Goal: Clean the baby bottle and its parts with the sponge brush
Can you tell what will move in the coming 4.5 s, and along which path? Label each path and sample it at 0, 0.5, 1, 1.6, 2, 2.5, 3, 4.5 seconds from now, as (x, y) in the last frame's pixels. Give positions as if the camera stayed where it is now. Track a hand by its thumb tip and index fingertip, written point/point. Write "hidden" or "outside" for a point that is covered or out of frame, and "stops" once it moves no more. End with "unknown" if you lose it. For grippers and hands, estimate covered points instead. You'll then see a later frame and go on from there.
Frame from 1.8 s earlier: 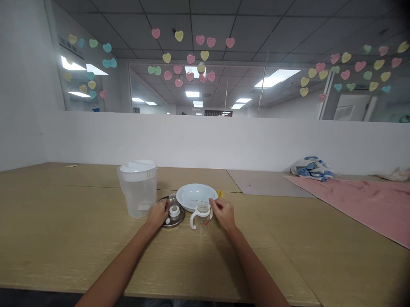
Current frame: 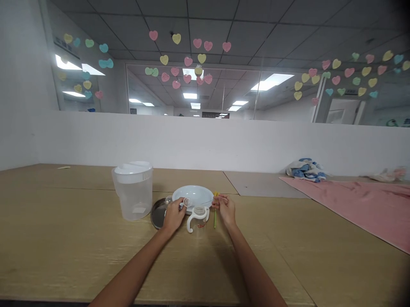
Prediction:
right hand: (218, 195)/(219, 196) (226, 192)/(227, 191) (230, 192)/(231, 191) (227, 191)/(227, 190) stops

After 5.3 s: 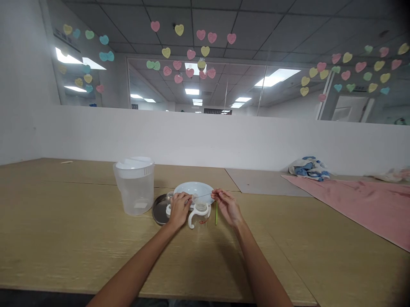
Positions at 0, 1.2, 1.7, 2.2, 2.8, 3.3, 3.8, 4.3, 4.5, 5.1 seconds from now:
baby bottle with white handles: (201, 215) (201, 215) (201, 215) (201, 215) (201, 215) (201, 215) (201, 218) (199, 218) (195, 218) (189, 214)
clear straw with disc and white weight: (193, 199) (196, 197) (194, 197) (191, 195) (191, 193) (200, 180) (202, 194) (201, 180) (197, 178) (192, 189)
thin wire straw brush: (205, 195) (203, 195) (219, 189) (206, 194) (190, 188) (190, 188) (190, 188) (190, 188) (190, 188) hidden
left hand: (192, 199)/(195, 199) (196, 197)/(200, 197) (191, 197)/(194, 198) (190, 196)/(193, 197) (189, 195)/(193, 196) (183, 199)/(186, 191) (199, 231)/(202, 209) (188, 215)/(197, 207) (185, 211)/(194, 206) (180, 214)/(185, 204)
right hand: (220, 193)/(218, 193) (210, 194)/(207, 194) (247, 186)/(246, 185) (216, 195)/(216, 191) (191, 192)/(188, 190) (201, 177)/(197, 176) (204, 193)/(199, 193) (203, 177)/(199, 175) (196, 176)/(194, 174) (193, 197)/(191, 192)

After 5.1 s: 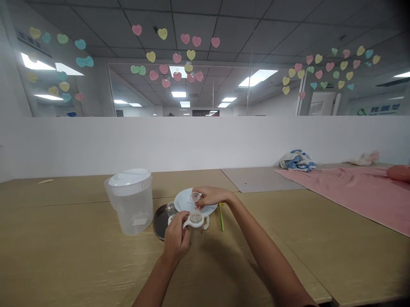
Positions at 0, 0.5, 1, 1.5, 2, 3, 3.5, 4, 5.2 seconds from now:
clear straw with disc and white weight: (195, 198) (199, 212) (201, 213) (201, 214) hidden hidden (202, 213) hidden hidden
white collar with nipple: (171, 220) (171, 220) (171, 220) (172, 219) (179, 206) (177, 205) (204, 191) (201, 212) (197, 214)
left hand: (186, 227)/(190, 215) (200, 228)/(189, 207) (183, 220)/(180, 206) (172, 218)/(171, 217) (174, 212)/(171, 210) (166, 212)/(166, 212) (203, 230)/(187, 203) (204, 229)/(193, 207) (202, 230)/(188, 205)
right hand: (197, 206)/(195, 202) (205, 220)/(193, 208) (204, 222)/(201, 209) (204, 221)/(199, 212) (183, 220)/(176, 197) (174, 211)/(166, 201) (201, 200)/(200, 188) (204, 219)/(194, 207) (189, 212)/(195, 205)

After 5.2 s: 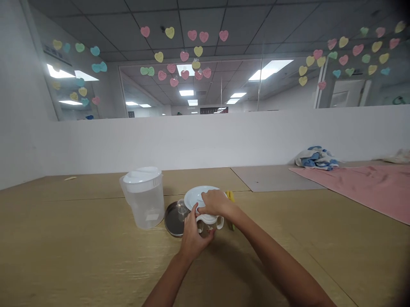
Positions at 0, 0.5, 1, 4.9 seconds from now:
clear dome bottle cap: (182, 207) (182, 207) (180, 210) (213, 207)
left hand: (212, 228)/(197, 204) (186, 212)/(180, 198) (181, 212)/(177, 205) (199, 239)/(200, 225)

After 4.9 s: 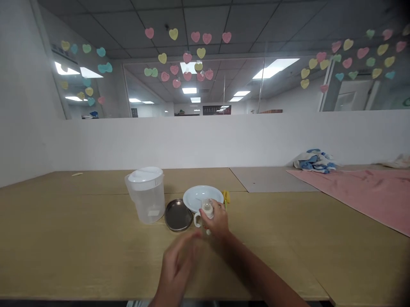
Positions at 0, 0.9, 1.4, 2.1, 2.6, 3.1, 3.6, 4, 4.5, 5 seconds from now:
white collar with nipple: (208, 210) (209, 217) (209, 216) (206, 214) (206, 212) (206, 213) (206, 210) (207, 210) (209, 203) (229, 193)
clear dome bottle cap: (208, 206) (211, 211) (221, 207) (216, 205) (216, 205) hidden hidden hidden hidden (207, 207)
left hand: (194, 234)/(195, 222) (212, 228)/(208, 206) (213, 227)/(209, 206) (208, 223)/(204, 207) (207, 221)/(204, 206) (210, 224)/(205, 206) stops
right hand: (202, 210)/(207, 202) (205, 211)/(211, 214) (212, 210)/(218, 201) (211, 205)/(213, 200) (210, 205)/(214, 202) (208, 211)/(207, 207) (215, 203)/(213, 197) (210, 214)/(208, 198) (208, 209)/(209, 196) (224, 197)/(236, 189)

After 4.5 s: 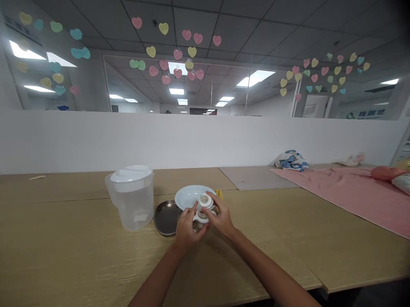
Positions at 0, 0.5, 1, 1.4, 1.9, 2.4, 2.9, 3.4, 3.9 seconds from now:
white collar with nipple: (206, 201) (226, 189) (222, 189) (217, 196) (212, 198) (211, 197) (212, 194) (212, 198) (214, 198)
right hand: (204, 208)/(205, 193) (221, 193)/(233, 185) (217, 193)/(228, 187) (211, 200)/(220, 192) (211, 203)/(212, 194) (207, 203)/(213, 193) (210, 198)/(212, 190) (208, 203)/(212, 195) (212, 202)/(214, 194)

